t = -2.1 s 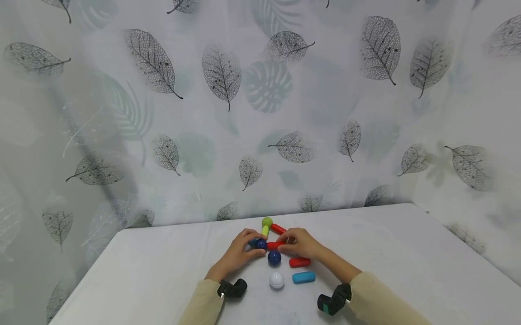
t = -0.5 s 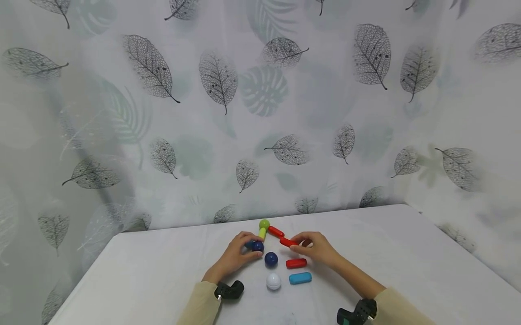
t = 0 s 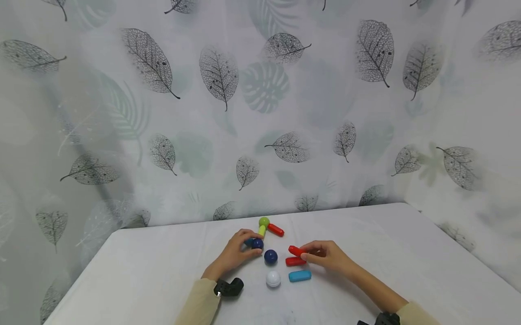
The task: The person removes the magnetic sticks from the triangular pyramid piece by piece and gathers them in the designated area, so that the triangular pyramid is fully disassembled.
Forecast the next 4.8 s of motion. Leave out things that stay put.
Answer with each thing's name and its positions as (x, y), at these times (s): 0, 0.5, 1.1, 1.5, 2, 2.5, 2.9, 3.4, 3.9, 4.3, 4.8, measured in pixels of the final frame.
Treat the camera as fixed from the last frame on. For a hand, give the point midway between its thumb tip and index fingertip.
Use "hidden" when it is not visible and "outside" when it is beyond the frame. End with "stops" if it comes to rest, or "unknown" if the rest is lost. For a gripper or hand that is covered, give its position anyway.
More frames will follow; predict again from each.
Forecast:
red magnetic stick: (297, 252) (307, 274) (305, 298) stops
red magnetic stick: (276, 230) (276, 230) (276, 230) (276, 230) (278, 233) (279, 233) (279, 233) (282, 234) (283, 236) (284, 237) (294, 240)
right hand: (303, 253) (312, 274) (312, 296) (311, 284) (302, 260) (291, 241) (285, 234) (285, 236) (286, 238) (288, 239) (298, 241)

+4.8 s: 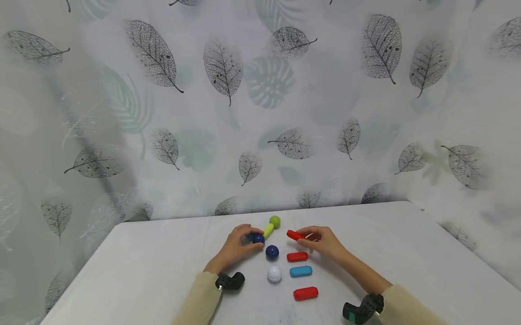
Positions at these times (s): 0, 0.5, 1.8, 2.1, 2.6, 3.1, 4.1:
red magnetic stick: (296, 237) (304, 248) (313, 314) stops
light blue magnetic stick: (250, 237) (250, 236) hidden hidden hidden (251, 222) (248, 224)
right hand: (300, 238) (309, 250) (318, 311) (317, 311) (319, 291) (319, 268) (296, 233)

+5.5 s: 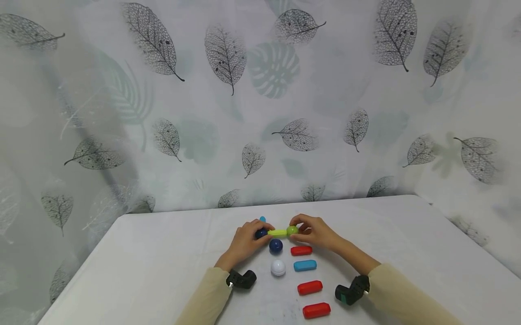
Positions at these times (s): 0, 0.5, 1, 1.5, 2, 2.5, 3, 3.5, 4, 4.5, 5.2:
lime green ball: (292, 232) (294, 233) (295, 231) (298, 233) (295, 256) (291, 282) (283, 299) (279, 297) (285, 300) stops
right hand: (293, 233) (294, 234) (297, 230) (301, 233) (298, 253) (292, 281) (284, 298) (280, 296) (285, 271) (286, 243) (289, 233)

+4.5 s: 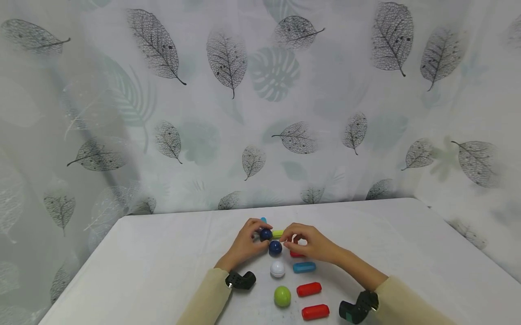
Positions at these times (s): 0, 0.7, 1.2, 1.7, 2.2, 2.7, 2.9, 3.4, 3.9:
lime green ball: (282, 296) (282, 296) (282, 296) (290, 307) (291, 317) (293, 320) (293, 320) outside outside
right hand: (286, 244) (288, 234) (285, 250) (292, 307) (294, 319) (296, 322) (295, 321) (300, 324) outside

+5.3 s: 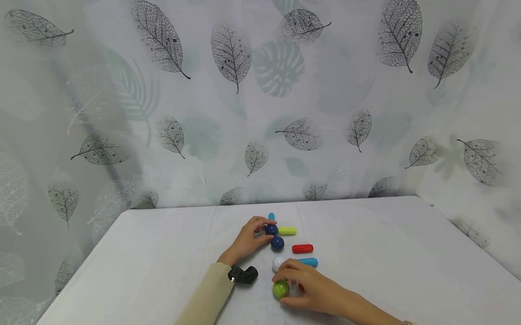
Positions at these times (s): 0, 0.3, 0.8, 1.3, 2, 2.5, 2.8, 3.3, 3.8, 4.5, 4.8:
yellow-green magnetic stick: (287, 230) (287, 230) (287, 230) (287, 231) (286, 231) (291, 230) (295, 233) (304, 249) (314, 283) (326, 322) outside
right hand: (278, 293) (281, 278) (292, 249) (291, 231) (289, 232) (293, 233) (296, 235) (306, 251) (314, 284) outside outside

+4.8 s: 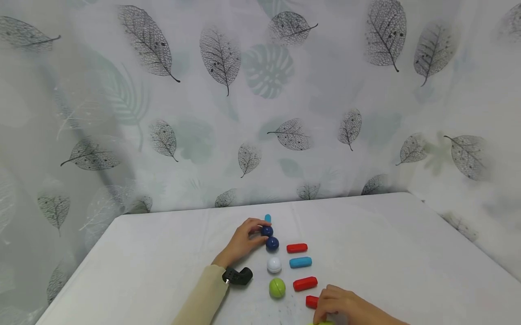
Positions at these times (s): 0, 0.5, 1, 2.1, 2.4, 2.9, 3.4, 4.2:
light blue magnetic stick: (268, 219) (268, 219) (268, 219) (279, 225) (284, 229) (288, 227) (293, 231) (293, 233)
right hand: outside (321, 309) (318, 305) (291, 231) (288, 229) (291, 228) (296, 231) (298, 231)

